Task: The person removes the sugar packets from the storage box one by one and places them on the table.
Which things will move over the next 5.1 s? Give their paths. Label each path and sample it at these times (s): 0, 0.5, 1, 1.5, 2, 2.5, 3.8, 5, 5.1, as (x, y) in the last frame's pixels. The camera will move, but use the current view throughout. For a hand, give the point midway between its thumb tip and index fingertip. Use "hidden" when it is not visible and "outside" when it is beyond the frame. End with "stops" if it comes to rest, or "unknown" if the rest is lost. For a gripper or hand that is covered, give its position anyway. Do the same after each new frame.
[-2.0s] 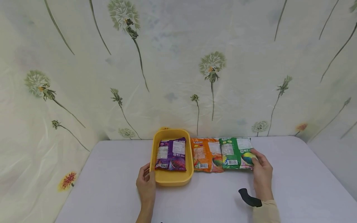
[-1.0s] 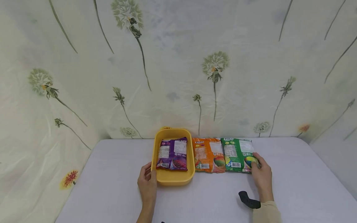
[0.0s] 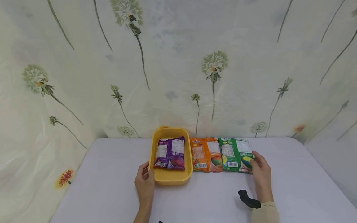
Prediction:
right hand: (258, 153) (257, 151) (252, 152) (243, 147) (239, 144) (230, 142) (210, 146) (184, 152) (183, 152)

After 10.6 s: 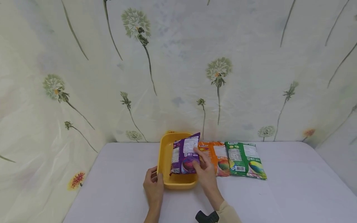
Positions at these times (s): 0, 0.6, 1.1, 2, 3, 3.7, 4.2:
purple candy packet: (185, 155) (189, 160) (192, 163) (201, 167) (208, 175) (213, 181) (219, 184)
right hand: (200, 153) (206, 156) (209, 160) (220, 162) (227, 170) (232, 176) (237, 181)

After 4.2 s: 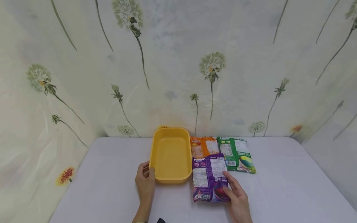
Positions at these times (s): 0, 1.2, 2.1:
purple candy packet: (210, 178) (211, 186) (211, 188)
right hand: (228, 175) (228, 183) (229, 181)

